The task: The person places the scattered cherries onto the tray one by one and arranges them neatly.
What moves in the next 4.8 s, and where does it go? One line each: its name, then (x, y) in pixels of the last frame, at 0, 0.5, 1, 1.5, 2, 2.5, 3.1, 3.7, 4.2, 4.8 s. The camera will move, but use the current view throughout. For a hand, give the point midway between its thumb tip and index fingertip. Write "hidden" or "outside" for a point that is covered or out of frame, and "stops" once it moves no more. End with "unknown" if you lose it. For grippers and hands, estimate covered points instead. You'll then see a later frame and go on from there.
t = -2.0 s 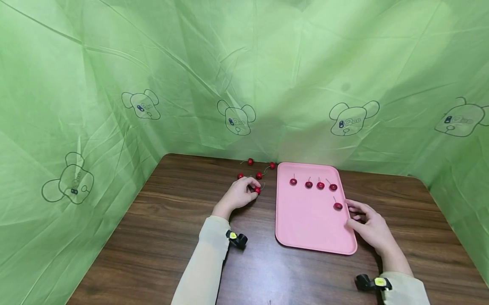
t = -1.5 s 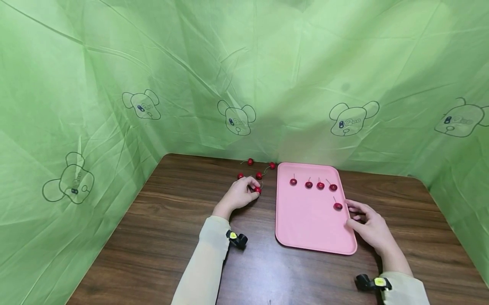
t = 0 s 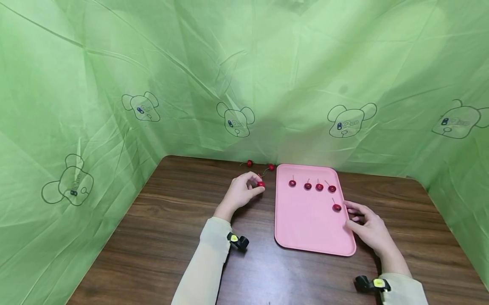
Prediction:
red cherry: (261, 185) (268, 182) (280, 182) (296, 186) (306, 191) (315, 194) (322, 200) (323, 203) stops
left hand: (261, 187) (269, 184) (280, 184) (297, 188) (307, 193) (317, 195) (325, 203) (325, 205) stops

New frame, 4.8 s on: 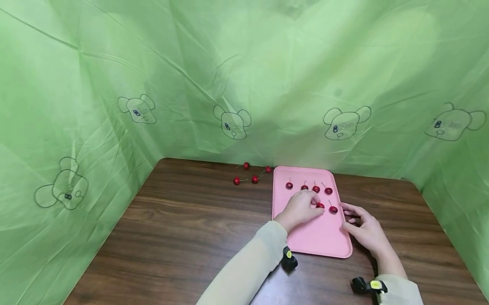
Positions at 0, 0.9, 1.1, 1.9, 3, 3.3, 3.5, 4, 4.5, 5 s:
left hand: (322, 209) (318, 209) (317, 208) (271, 182) (234, 179) stops

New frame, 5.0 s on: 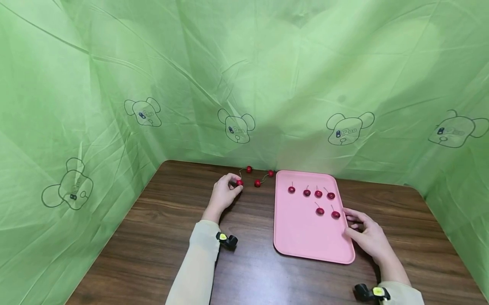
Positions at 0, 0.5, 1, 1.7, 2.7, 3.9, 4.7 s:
red cherry: (240, 182) (246, 179) (265, 183) (291, 192) (307, 205) (307, 208) (307, 209)
left hand: (239, 184) (246, 181) (267, 184) (292, 194) (309, 208) (309, 211) (305, 205)

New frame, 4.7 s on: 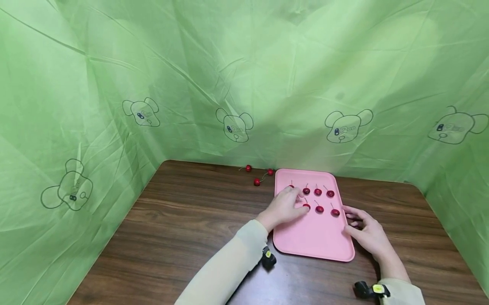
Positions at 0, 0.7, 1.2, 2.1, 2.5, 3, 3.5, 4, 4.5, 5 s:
red cherry: (257, 181) (257, 181) (257, 181) (257, 182) (257, 183) (256, 185) (261, 184) (267, 181) (281, 192) (289, 198)
left hand: (305, 204) (265, 177) (256, 177) (257, 183) (258, 186) (257, 188) (261, 187) (269, 183) (282, 194) (291, 200)

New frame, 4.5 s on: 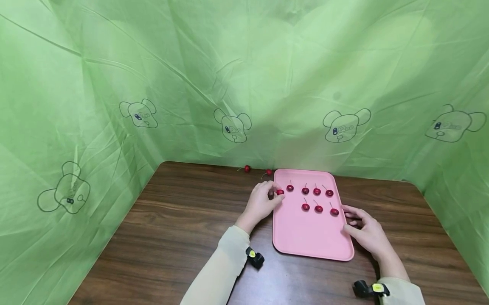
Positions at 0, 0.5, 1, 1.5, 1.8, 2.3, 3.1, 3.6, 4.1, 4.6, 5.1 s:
red cherry: (280, 192) (288, 198) (289, 203) stops
left hand: (281, 194) (290, 200) (292, 205) (291, 208) (291, 208) (291, 209) (285, 197) (258, 173) (246, 167) (248, 172) (250, 174)

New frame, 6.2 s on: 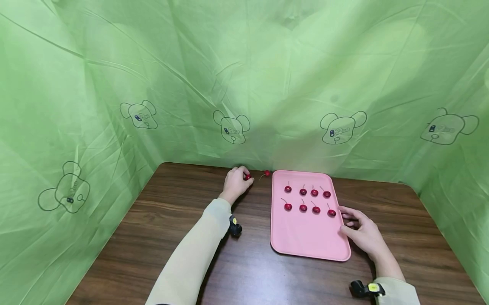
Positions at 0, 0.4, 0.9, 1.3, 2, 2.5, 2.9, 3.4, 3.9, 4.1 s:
red cherry: (247, 176) (247, 177) (247, 178) (249, 176) (274, 175) (298, 186) (321, 204) (333, 223) (334, 227) (334, 229)
left hand: (249, 177) (248, 179) (247, 179) (249, 178) (274, 177) (298, 189) (322, 208) (334, 227) (336, 231) (336, 232)

